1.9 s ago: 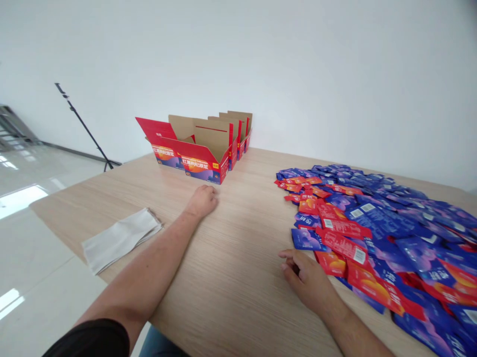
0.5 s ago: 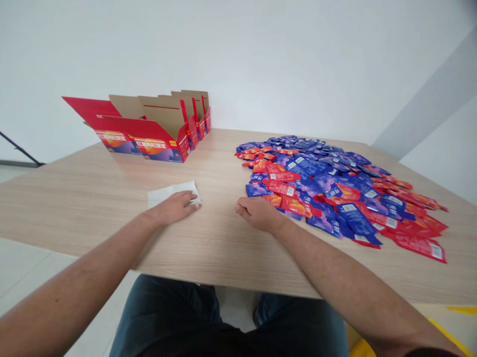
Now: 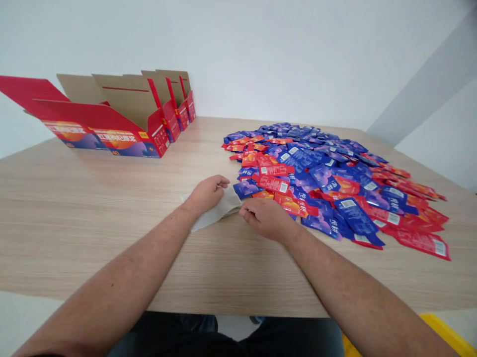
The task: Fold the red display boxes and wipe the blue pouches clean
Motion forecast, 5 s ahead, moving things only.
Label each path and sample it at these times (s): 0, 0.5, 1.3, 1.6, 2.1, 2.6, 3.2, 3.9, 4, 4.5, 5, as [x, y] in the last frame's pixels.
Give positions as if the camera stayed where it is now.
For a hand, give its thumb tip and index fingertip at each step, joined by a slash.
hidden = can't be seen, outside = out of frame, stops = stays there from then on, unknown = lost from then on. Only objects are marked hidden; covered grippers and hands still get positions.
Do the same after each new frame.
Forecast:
white cloth: [216, 208] [215, 209] [215, 209] [222, 215] [232, 225] [233, 237] [248, 212] [250, 209] [249, 211] [250, 234] [250, 225]
blue pouch: [246, 188] [248, 189] [198, 176] [200, 176] [201, 178] [203, 179] [213, 195] [210, 192] [211, 192] [219, 203] [226, 228]
left hand: [220, 189]/[229, 183] [250, 190]/[244, 183] [195, 176]/[207, 175] [199, 181]/[208, 173] [199, 185]/[209, 174] [197, 184]/[214, 175] [216, 208]/[229, 195] [217, 205]/[227, 192] [216, 206]/[228, 193] [220, 203]/[234, 205] [232, 205]/[245, 216]
right hand: [241, 212]/[243, 216] [240, 211]/[242, 214] [232, 217]/[229, 208] [237, 214]/[240, 224] [239, 218]/[238, 197] [240, 223]/[241, 202] [241, 210]/[240, 196] [247, 217]/[241, 211] [241, 219]/[239, 212] [242, 211]/[247, 202] [244, 205]/[235, 200]

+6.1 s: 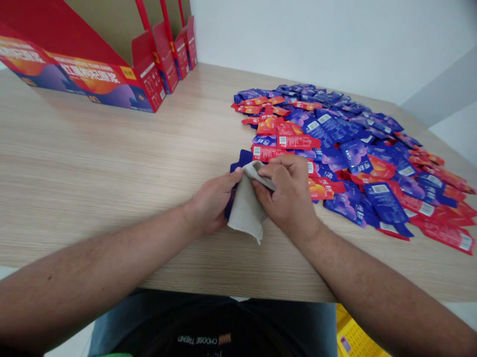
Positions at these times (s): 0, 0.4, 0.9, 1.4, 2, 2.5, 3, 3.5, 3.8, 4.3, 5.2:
white cloth: [247, 203] [248, 199] [244, 197] [255, 184] [243, 195] [261, 182] [243, 225] [265, 177] [248, 217] [262, 181] [248, 199]
left hand: [245, 170]/[259, 175] [243, 172]/[255, 176] [237, 165]/[254, 168] [236, 164]/[251, 169] [234, 162]/[252, 166] [241, 176]/[245, 180] unknown
right hand: [259, 180]/[261, 173] [255, 180]/[252, 172] [242, 217]/[236, 172] [246, 195]/[241, 170] [245, 209]/[233, 189] [263, 196]/[250, 172] [248, 218]/[231, 213] [264, 193]/[253, 172] [251, 215]/[234, 207] [258, 198]/[246, 182] [253, 205]/[240, 191]

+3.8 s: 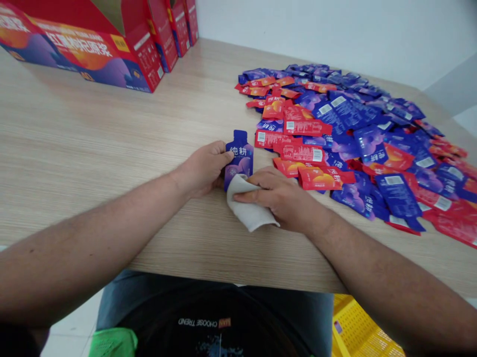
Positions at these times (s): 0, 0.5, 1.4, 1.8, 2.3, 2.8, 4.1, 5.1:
white cloth: [249, 204] [265, 167] [249, 186] [248, 186] [239, 199] [246, 198] [261, 168] [254, 176]
blue pouch: [238, 162] [240, 167] [236, 163] [238, 161] [241, 158] [245, 159] [243, 173] [239, 170]
right hand: [252, 203]/[235, 194] [260, 185]/[248, 167] [254, 193]/[241, 177] [251, 194]/[237, 180] [245, 199]/[232, 189] [252, 197]/[237, 187] [257, 183]/[247, 166] [258, 189]/[246, 177]

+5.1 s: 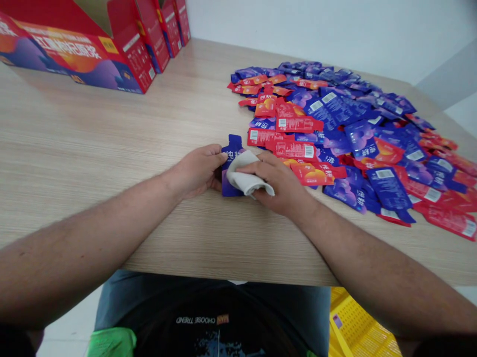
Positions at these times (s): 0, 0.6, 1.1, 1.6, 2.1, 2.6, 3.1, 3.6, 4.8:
white cloth: [247, 175] [248, 192] [253, 173] [267, 156] [257, 168] [261, 169] [250, 167] [250, 177] [274, 153]
blue pouch: [232, 169] [233, 164] [235, 188] [240, 188] [235, 188] [236, 184] [236, 188] [239, 178] [221, 164]
left hand: [231, 159]/[234, 158] [229, 156]/[232, 154] [242, 169]/[238, 174] [242, 173]/[235, 181] [240, 168]/[237, 175] [239, 167]/[234, 174] [242, 167]/[237, 172] [244, 164]/[234, 169] [221, 144]/[239, 149]
right hand: [251, 187]/[238, 175] [251, 204]/[238, 196] [255, 178]/[244, 165] [263, 164]/[254, 154] [257, 179]/[247, 166] [250, 180]/[251, 174] [250, 176]/[248, 140] [244, 180]/[246, 168] [267, 151]/[266, 146]

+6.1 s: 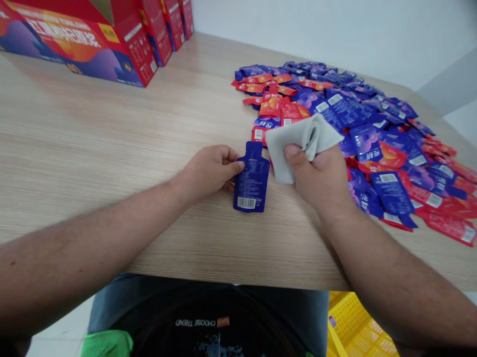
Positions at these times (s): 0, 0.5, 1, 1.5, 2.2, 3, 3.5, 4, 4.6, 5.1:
white cloth: [300, 144] [263, 171] [261, 172] [248, 189] [256, 182] [245, 202] [257, 180] [258, 185] [258, 185] [256, 180]
blue pouch: [252, 179] [243, 190] [246, 185] [247, 166] [247, 170] [246, 169] [243, 168] [241, 168] [240, 166] [248, 172]
left hand: [247, 167]/[245, 168] [250, 168]/[244, 169] [244, 164]/[238, 163] [242, 163]/[238, 162] [239, 162]/[238, 161] [238, 161]/[237, 158] [237, 160]/[237, 158] [235, 158]/[236, 155] [234, 156]/[235, 153] [241, 162]/[238, 161]
right hand: [285, 147]/[281, 141] [254, 174]/[255, 162] [251, 182]/[252, 170] [245, 198]/[245, 182] [250, 197]/[247, 181] [252, 201]/[245, 187] [253, 192]/[251, 176] [253, 194]/[251, 180] [253, 195]/[252, 180] [251, 187]/[252, 173]

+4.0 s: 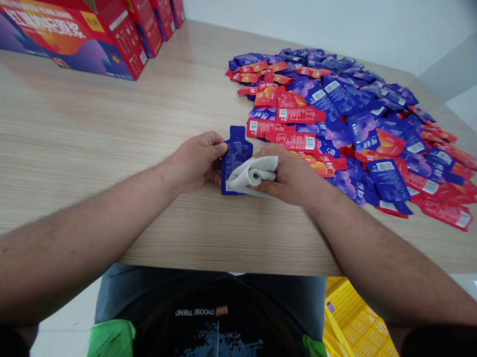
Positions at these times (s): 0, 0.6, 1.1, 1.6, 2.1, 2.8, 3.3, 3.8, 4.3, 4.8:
white cloth: [252, 176] [252, 176] [250, 171] [249, 170] [240, 194] [236, 190] [250, 174] [271, 143] [266, 150] [259, 159]
blue pouch: [236, 160] [235, 158] [242, 163] [242, 162] [241, 161] [242, 158] [240, 176] [240, 188] [232, 188] [235, 181]
left hand: [229, 149]/[229, 147] [228, 148]/[228, 145] [235, 153]/[232, 153] [234, 153]/[232, 153] [234, 153]/[231, 152] [232, 154]/[230, 152] [239, 158]/[234, 157] [242, 167]/[238, 168] [240, 165]/[235, 166] [237, 160]/[231, 157]
right hand: [247, 185]/[245, 171] [247, 185]/[246, 171] [245, 178]/[246, 164] [243, 185]/[243, 169] [245, 192]/[241, 179] [240, 195]/[237, 180] [247, 175]/[250, 161] [258, 153]/[262, 142] [259, 153]/[262, 145] [248, 169]/[251, 158]

